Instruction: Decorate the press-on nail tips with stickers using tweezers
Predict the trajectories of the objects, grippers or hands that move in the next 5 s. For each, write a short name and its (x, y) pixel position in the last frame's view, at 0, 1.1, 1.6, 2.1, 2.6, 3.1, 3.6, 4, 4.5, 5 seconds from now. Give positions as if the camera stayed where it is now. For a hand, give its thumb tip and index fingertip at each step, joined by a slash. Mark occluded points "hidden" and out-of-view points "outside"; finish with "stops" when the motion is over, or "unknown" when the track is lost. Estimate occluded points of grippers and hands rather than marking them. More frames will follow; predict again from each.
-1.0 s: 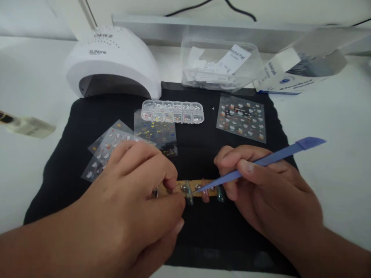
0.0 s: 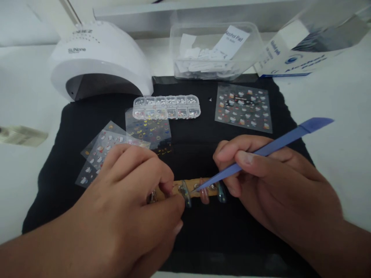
left hand: (171, 204)/(174, 212) (174, 204)/(180, 209) (175, 205)/(176, 213) (193, 203)/(184, 191) (189, 208)/(184, 197) (181, 213)/(177, 214) (191, 203)/(178, 190) (186, 197)/(183, 187) (186, 198)/(181, 192) (185, 209)/(183, 195)

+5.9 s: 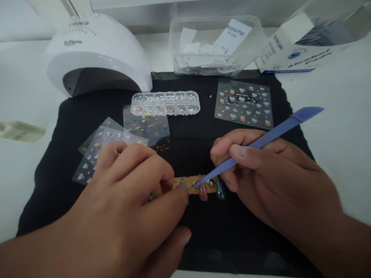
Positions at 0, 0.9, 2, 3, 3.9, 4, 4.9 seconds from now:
purple tweezers: (257, 145) (275, 140) (316, 133) hidden (207, 143) (205, 141) (198, 143)
clear sheet of gold stickers: (146, 127) (146, 127) (152, 127) (145, 126) (131, 125) stops
left hand: (181, 211)/(178, 207) (179, 215)/(177, 214) (147, 130)/(134, 97) (123, 128)/(129, 107) (152, 202)/(139, 187) (149, 198)/(137, 189) (146, 193)/(138, 192)
right hand: (218, 143)/(217, 152) (254, 128)/(251, 138) (307, 105)/(271, 129) unknown

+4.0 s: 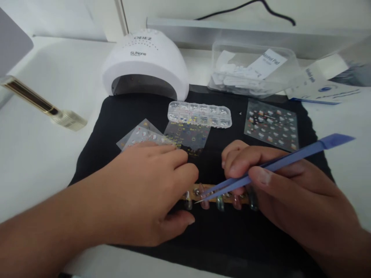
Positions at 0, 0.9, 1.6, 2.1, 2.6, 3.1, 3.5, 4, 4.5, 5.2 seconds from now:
purple tweezers: (275, 166) (262, 165) (260, 165) stops
left hand: (185, 203)/(178, 194) (182, 198)/(178, 197) (180, 199)/(175, 198) (182, 198)/(178, 197) (180, 196)/(175, 198) (182, 194)/(178, 197) (183, 195)/(178, 197) (183, 195)/(177, 198) (183, 196)/(178, 198) (181, 199)/(177, 200)
right hand: (246, 164)/(233, 176) (239, 168)/(228, 181) (237, 166)/(224, 179) (237, 162)/(225, 175) (237, 165)/(226, 178) (235, 163)/(228, 177) (236, 166)/(227, 180) (233, 163)/(225, 174) (238, 166)/(227, 179) (235, 169)/(224, 180)

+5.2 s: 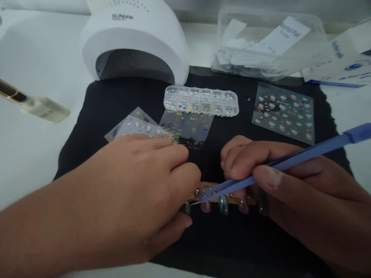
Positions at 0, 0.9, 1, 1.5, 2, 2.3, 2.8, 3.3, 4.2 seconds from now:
purple tweezers: (285, 163) (282, 166) (282, 165) hidden hidden (295, 166) (259, 146) (258, 154) (242, 154)
clear glittery press-on nail tip: (187, 207) (187, 207) (187, 207) (186, 204) (182, 197) (182, 197) (184, 194) stops
left hand: (180, 199)/(174, 201) (180, 200)/(174, 203) (182, 200)/(174, 202) (176, 199)/(174, 200) (159, 201)/(155, 194) (178, 204)/(170, 194) (172, 195)/(173, 202) (171, 190)/(172, 204) (172, 191)/(179, 198)
right hand: (250, 165)/(233, 179) (252, 165)/(233, 182) (252, 162)/(232, 176) (281, 170)/(255, 179) unknown

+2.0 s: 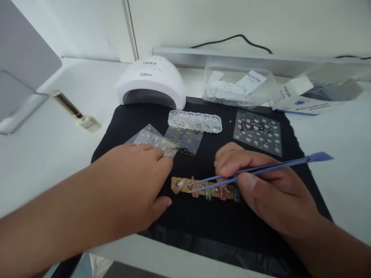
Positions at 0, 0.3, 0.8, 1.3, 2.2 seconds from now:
purple tweezers: (262, 170) (235, 157) (223, 148) (220, 151) (214, 153)
left hand: (164, 188)/(161, 183) (177, 192)/(172, 184) (173, 185)/(174, 192) (172, 181)/(172, 192) (173, 183)/(178, 188)
right hand: (239, 173)/(224, 174) (224, 157)/(213, 163) (217, 152)/(208, 159) (219, 154)/(208, 158) (215, 155)/(203, 162)

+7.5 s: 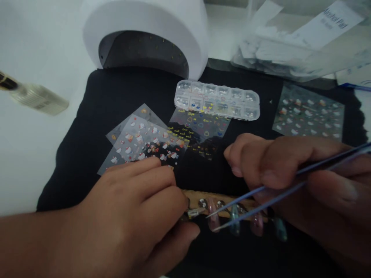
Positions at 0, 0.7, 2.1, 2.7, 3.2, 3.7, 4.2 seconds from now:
clear glittery press-on nail tip: (194, 213) (192, 223) (198, 235) (198, 235) hidden hidden hidden
left hand: (190, 213)/(178, 214) (185, 237)/(175, 249) (191, 249)/(219, 217) (198, 241)/(228, 224) (199, 244)/(230, 227) (197, 245)/(228, 226) (195, 247)/(229, 226)

